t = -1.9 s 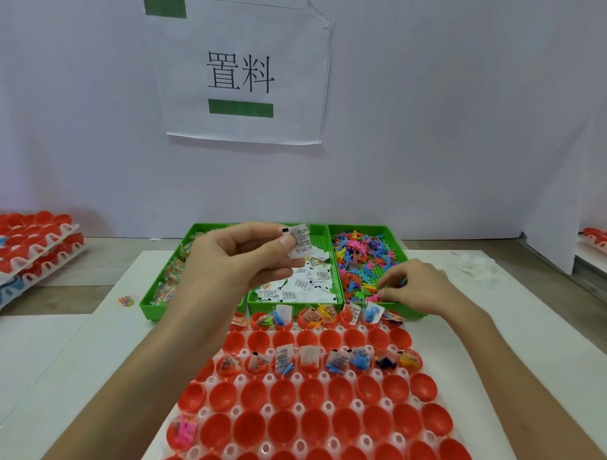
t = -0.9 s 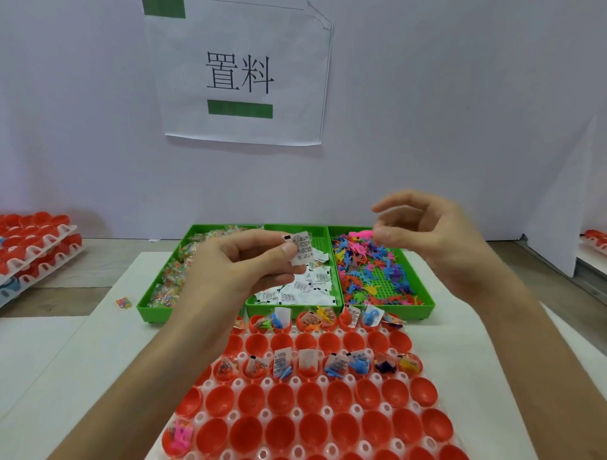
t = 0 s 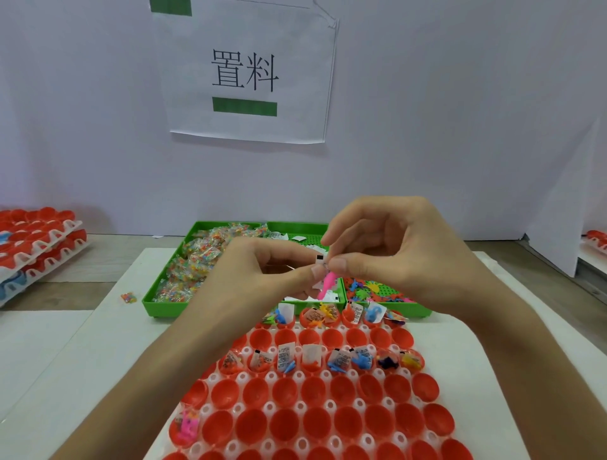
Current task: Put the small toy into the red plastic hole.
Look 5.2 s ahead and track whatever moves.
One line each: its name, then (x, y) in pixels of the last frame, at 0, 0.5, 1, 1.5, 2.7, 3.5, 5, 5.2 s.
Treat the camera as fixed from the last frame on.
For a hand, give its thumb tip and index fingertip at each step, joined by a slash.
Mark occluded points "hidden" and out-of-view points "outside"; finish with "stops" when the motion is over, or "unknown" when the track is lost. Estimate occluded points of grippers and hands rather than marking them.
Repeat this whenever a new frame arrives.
white printed sachet: (321, 265) (327, 261) (323, 253) (308, 269) (222, 414) (217, 419) (215, 426) (218, 426)
small pink toy: (328, 284) (330, 276) (321, 257) (312, 268) hidden hidden hidden hidden
left hand: (327, 266)/(332, 264) (331, 270)/(336, 262) (335, 272)/(323, 250) (304, 285)/(299, 240) (233, 267)/(244, 228) (208, 287)/(208, 287) (202, 278)/(206, 278) (204, 278)/(207, 278)
right hand: (321, 268)/(322, 242) (328, 257)/(329, 240) (311, 272)/(314, 244) (292, 278)/(298, 274) (201, 431)/(213, 424) (197, 442)/(206, 420) (206, 439)/(202, 417) (250, 285)/(251, 290)

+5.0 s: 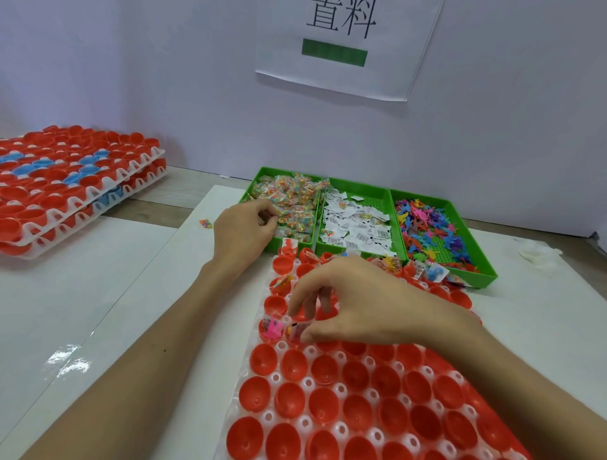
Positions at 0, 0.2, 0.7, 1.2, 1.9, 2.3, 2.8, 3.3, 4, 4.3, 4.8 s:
clear candy packet: hidden hidden (260, 194) (288, 193) (340, 189) (402, 192) (397, 182) (394, 186) hidden hidden hidden
white printed sachet: hidden hidden hidden (366, 224) (392, 182) (426, 189) (420, 188) (412, 187) (406, 171) (411, 184) (420, 197)
left hand: (274, 216)/(278, 216) (275, 217)/(278, 217) (275, 191)/(273, 191) (292, 183)/(288, 186) (337, 181)/(335, 180) (420, 158)/(426, 179) (433, 191)/(423, 189) (399, 192)/(428, 152) (400, 172)/(406, 147) (418, 178)/(410, 158) (414, 196)/(423, 182)
right hand: (296, 336)/(291, 320) (336, 222)/(337, 227) (366, 229)/(364, 229) (375, 225)/(369, 227) (389, 185)/(393, 189) (432, 194)/(429, 197) (428, 193)/(426, 188) (413, 183)/(418, 176) (412, 168)/(415, 165) (416, 174)/(416, 172) (443, 258)/(450, 259)

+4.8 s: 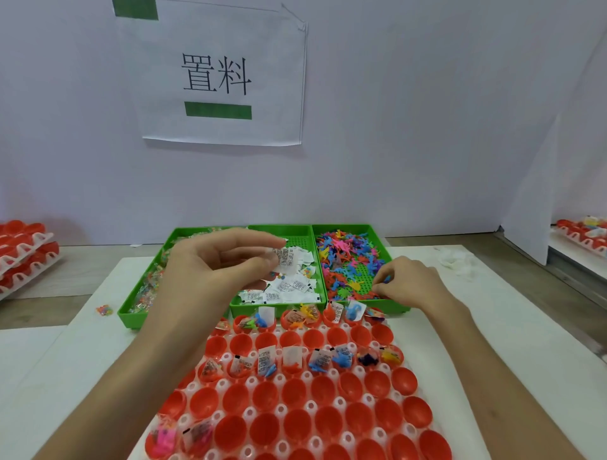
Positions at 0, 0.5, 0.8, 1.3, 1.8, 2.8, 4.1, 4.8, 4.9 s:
white printed sachet: (283, 259) (283, 255) (283, 254) (276, 247) (269, 235) (267, 220) (226, 436) (237, 430) (234, 433)
small red toy: hidden (370, 294) (370, 293) (339, 223) (268, 228) (268, 230) hidden hidden hidden
left hand: (274, 261)/(283, 243) (274, 257)/(281, 238) (275, 258)/(281, 239) (267, 247)/(271, 231) (261, 227)/(270, 207) (259, 233)/(256, 204) (168, 175)/(181, 158) (173, 179)/(187, 163) (179, 180)/(190, 168)
right hand: (367, 287)/(372, 288) (362, 287)/(373, 286) (360, 289)/(375, 289) (341, 219)/(350, 210) (279, 225)/(281, 213) (270, 223)/(274, 217) (222, 436)/(216, 446) (223, 431)/(213, 434) (223, 435)/(215, 434)

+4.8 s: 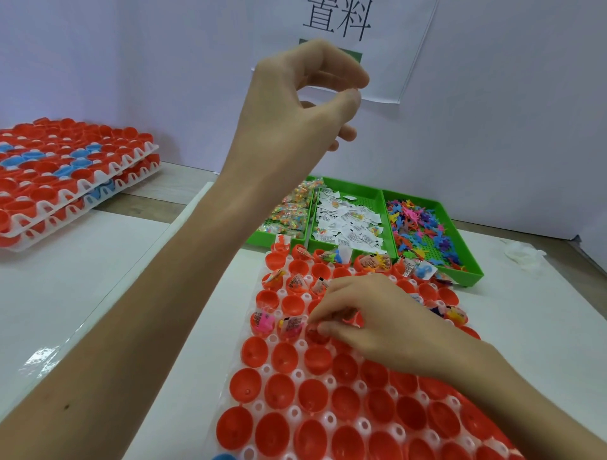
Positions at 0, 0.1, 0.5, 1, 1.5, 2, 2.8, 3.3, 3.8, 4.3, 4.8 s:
clear candy packet: hidden hidden hidden hidden hidden hidden (269, 223) (284, 188) (396, 179) (408, 192) hidden
white printed sachet: hidden hidden hidden hidden hidden hidden (343, 238) (352, 218) (433, 176) (406, 203) (413, 189)
left hand: (348, 95)/(363, 83) (352, 97)/(365, 88) (351, 99)/(367, 93) (355, 103)/(371, 96) (358, 106)/(374, 101) (338, 118)/(351, 117) (267, 222)/(271, 216) (281, 181)/(283, 178) (392, 176)/(397, 169) (408, 190)/(419, 157) (425, 193)/(416, 183)
right hand: (316, 327)/(306, 327) (316, 329)/(309, 327) (312, 334)/(311, 327) (301, 372)/(295, 324) (302, 367)/(286, 317) (324, 306)/(318, 287) (342, 237)/(341, 235) (348, 223)/(355, 222) (436, 182)/(439, 182) (397, 207)/(409, 181) (407, 194)/(415, 193)

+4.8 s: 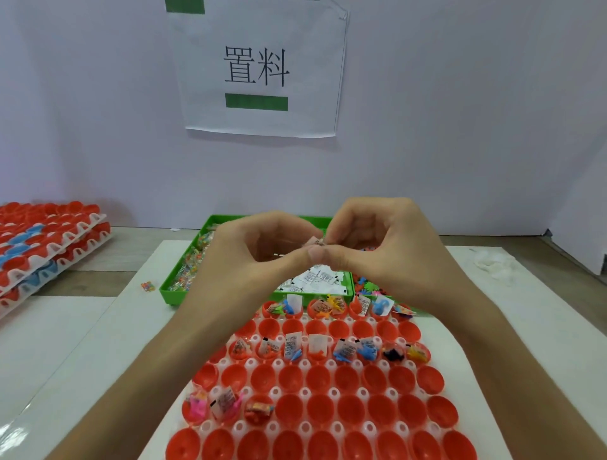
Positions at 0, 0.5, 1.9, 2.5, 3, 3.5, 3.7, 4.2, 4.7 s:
white printed sachet: (316, 244) (310, 253) (283, 266) (310, 268) (302, 237) (300, 225) (304, 225) (303, 235) (303, 318)
small orange-red toy: hidden hidden (384, 281) (371, 251) (304, 244) (300, 232) (303, 230) (305, 243) (304, 324)
left hand: (324, 248)/(322, 235) (308, 237)/(313, 238) (282, 255)/(283, 259) (309, 260)/(308, 268) (294, 230)/(302, 237) (288, 228)/(305, 221) (293, 230)/(311, 221) (300, 242)/(302, 239) (281, 219)/(288, 215)
right hand: (307, 253)/(324, 246) (314, 242)/(315, 241) (374, 289)/(379, 283) (372, 247)/(370, 242) (309, 238)/(313, 234) (314, 225)/(313, 225) (319, 224)/(317, 222) (306, 236)/(310, 213) (310, 321)/(306, 314)

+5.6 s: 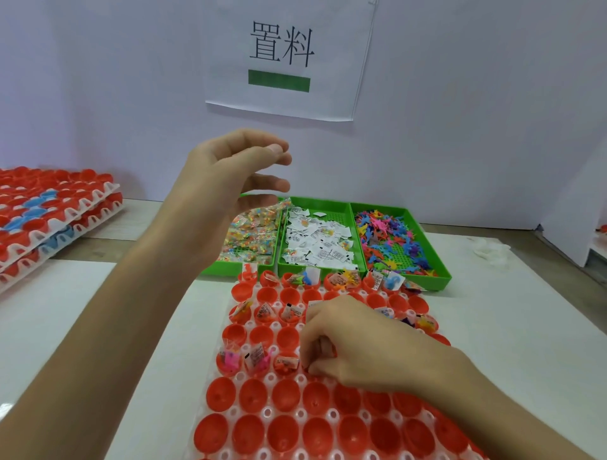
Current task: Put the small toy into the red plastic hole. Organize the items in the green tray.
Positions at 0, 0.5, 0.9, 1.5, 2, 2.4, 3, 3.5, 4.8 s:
green tray of colorful toys: (396, 245) (396, 245) (396, 245) (397, 245) (405, 236) (425, 226) (442, 229) (442, 230) (435, 244)
left hand: (277, 152)/(287, 150) (259, 150)/(268, 147) (254, 147)/(263, 144) (255, 159)/(265, 154) (265, 172)/(276, 169) (267, 172)/(278, 170) (271, 175)/(282, 173) (272, 176)/(284, 174) (237, 206)/(246, 206)
right hand: (309, 363)/(302, 366) (309, 367)/(312, 365) (310, 352)/(310, 349) (430, 245)/(429, 247) (444, 249)/(441, 261) (466, 247)/(457, 257) (484, 252)/(477, 263) (477, 261)/(466, 270) (447, 268)/(446, 263)

